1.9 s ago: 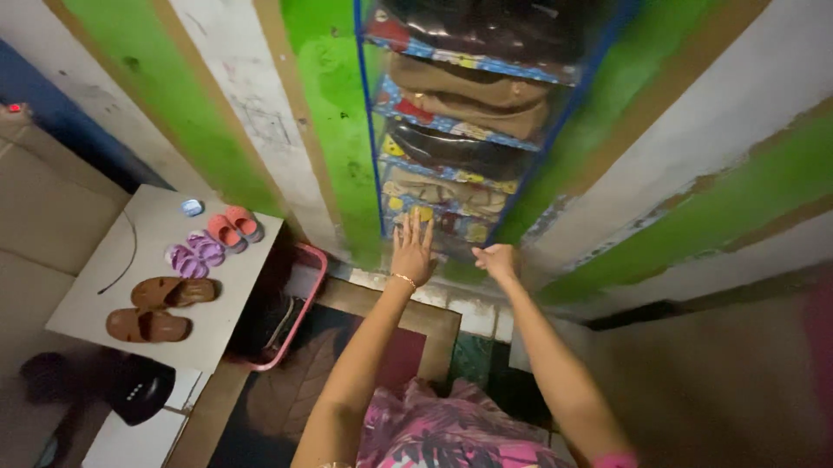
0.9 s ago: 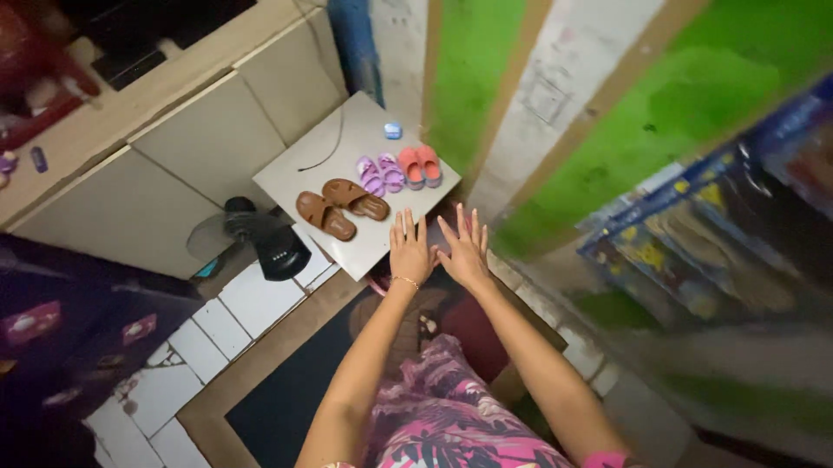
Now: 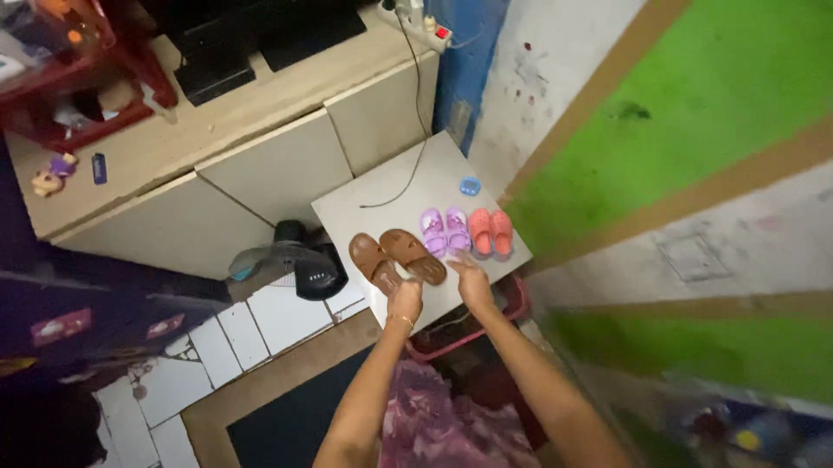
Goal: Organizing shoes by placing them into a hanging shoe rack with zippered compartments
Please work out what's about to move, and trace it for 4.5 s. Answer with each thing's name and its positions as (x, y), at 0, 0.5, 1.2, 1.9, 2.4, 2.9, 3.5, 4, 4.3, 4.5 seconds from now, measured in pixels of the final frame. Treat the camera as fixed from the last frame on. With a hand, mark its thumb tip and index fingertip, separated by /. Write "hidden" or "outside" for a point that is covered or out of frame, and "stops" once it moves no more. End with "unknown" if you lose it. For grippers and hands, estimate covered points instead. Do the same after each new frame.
brown slide sandal: (413, 256) (410, 253) (411, 263) (436, 261) (521, 318) (568, 402) (616, 467) (608, 436) (610, 445) outside
left hand: (415, 292)/(416, 291) (402, 274)/(394, 261) (401, 284)/(391, 277) (422, 280)/(416, 255) (491, 314)/(504, 290) (545, 389)/(563, 368) (580, 452)/(586, 445) (602, 448)/(583, 421) (600, 464)/(575, 420) (575, 428)/(574, 432)
right hand: (457, 268)/(444, 263) (441, 274)/(441, 266) (426, 277)/(432, 277) (478, 280)/(482, 281) (555, 285)/(555, 270) (595, 364)/(593, 364) (700, 444)/(689, 432) outside/(638, 461) outside outside

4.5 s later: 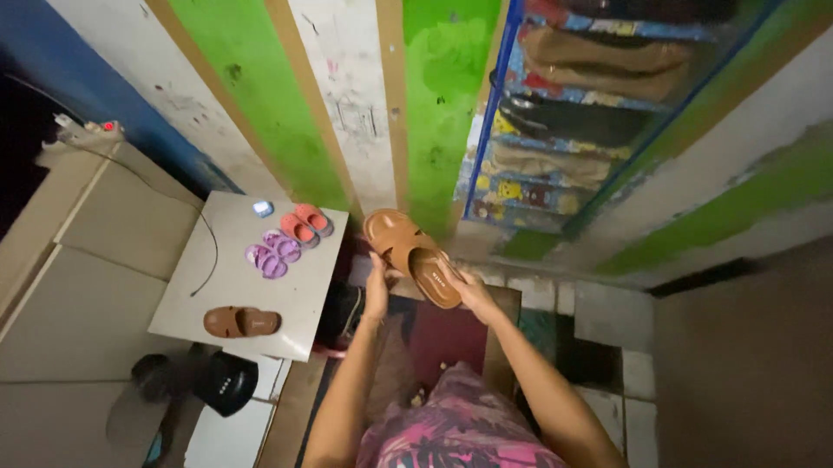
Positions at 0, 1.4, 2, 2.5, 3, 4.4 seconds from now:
brown slide sandal: (411, 257) (611, 251) (606, 221) (584, 224) hidden (527, 210)
left hand: (375, 253)/(399, 262) (519, 223)/(509, 239) (536, 230)/(509, 229) (532, 236)/(513, 230) (530, 243)/(509, 231) (538, 249)/(526, 219)
right hand: (443, 272)/(440, 265) (663, 259)/(658, 264) (643, 218)/(644, 215) (616, 207)/(614, 205) (554, 230)/(553, 235) (566, 242)/(557, 222)

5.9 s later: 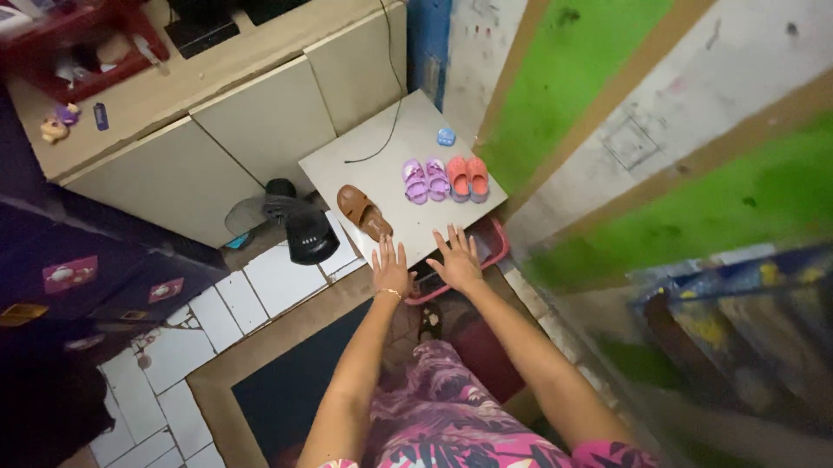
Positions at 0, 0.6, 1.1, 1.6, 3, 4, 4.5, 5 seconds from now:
brown slide sandal: (364, 213) (364, 213) (364, 213) (361, 211) (542, 303) (618, 444) (644, 412) (703, 454)
left hand: (417, 274)/(399, 243) (371, 227)/(363, 233) (367, 226)/(347, 228) (362, 224)/(348, 220) (509, 252)/(493, 258) (630, 415)/(619, 390) (620, 331)/(597, 328) (661, 387)/(636, 375)
right hand: (428, 261)/(435, 231) (406, 210)/(411, 210) (411, 224)/(410, 218) (409, 223)/(408, 219) (606, 318)/(588, 320) (688, 418)/(644, 401) (700, 450)/(681, 443) outside

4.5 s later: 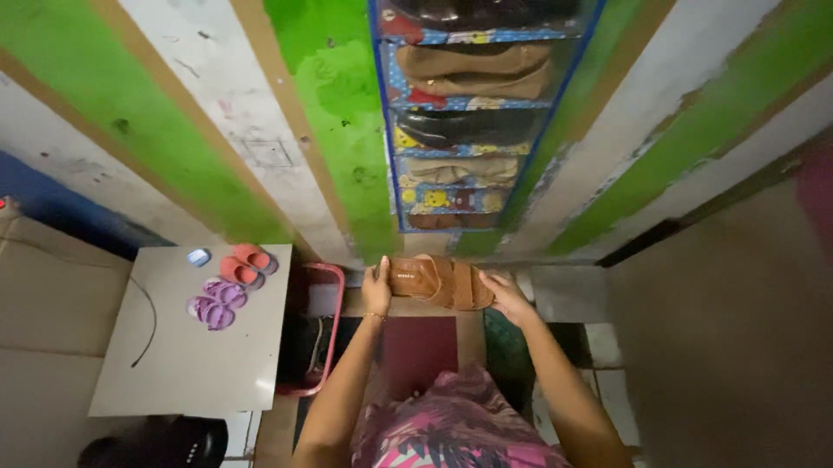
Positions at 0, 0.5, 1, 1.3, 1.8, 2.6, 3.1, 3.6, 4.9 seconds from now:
brown slide sandal: (441, 282) (511, 257) (571, 210) (552, 202) (537, 205) (529, 201) (527, 205) (520, 204) hidden
left hand: (388, 254)/(386, 265) (454, 252)/(446, 260) (514, 224)/(498, 246) (516, 199)/(495, 221) (503, 218)/(502, 227) (505, 221)/(501, 231) (424, 253)/(419, 258) (389, 184)/(395, 203) (406, 245)/(398, 240)
right hand: (477, 267)/(482, 271) (547, 252)/(549, 255) (603, 219)/(602, 225) (577, 209)/(579, 216) (546, 209)/(553, 217) (535, 208)/(538, 207) (528, 207)/(532, 211) (527, 202)/(527, 209) (527, 222)/(527, 224)

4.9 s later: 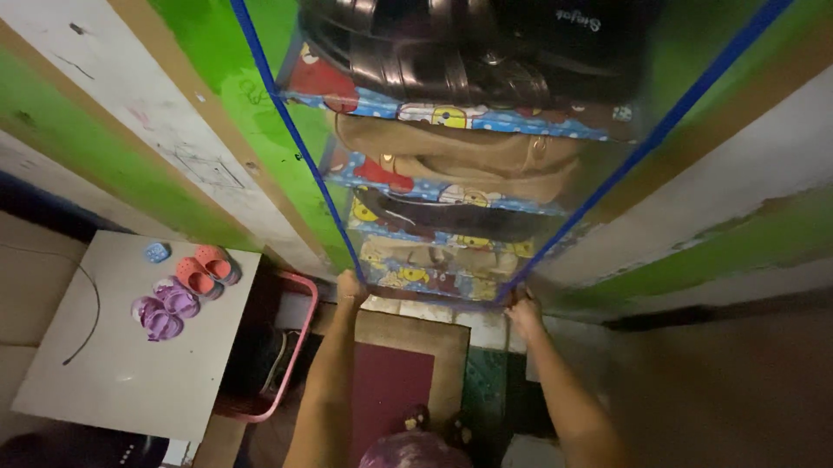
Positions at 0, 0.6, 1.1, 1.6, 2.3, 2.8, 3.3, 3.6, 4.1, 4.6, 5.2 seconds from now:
left hand: (371, 288)/(363, 281) (363, 279)/(363, 266) (363, 279)/(355, 261) (370, 271)/(364, 260) (380, 258)/(369, 257) (390, 281)/(363, 275) (364, 313)/(358, 320) (282, 333)/(261, 310) (190, 350)/(167, 342) (150, 320)/(130, 316) (169, 323)/(157, 320)
right hand: (519, 286)/(519, 285) (501, 283)/(493, 279) (486, 286)/(488, 283) (512, 269)/(494, 266) (512, 271)/(496, 271) (496, 278)/(493, 280) (394, 304)/(390, 291) (309, 311)/(309, 289) (202, 335)/(210, 309) (186, 298)/(183, 281) (196, 302)/(202, 295)

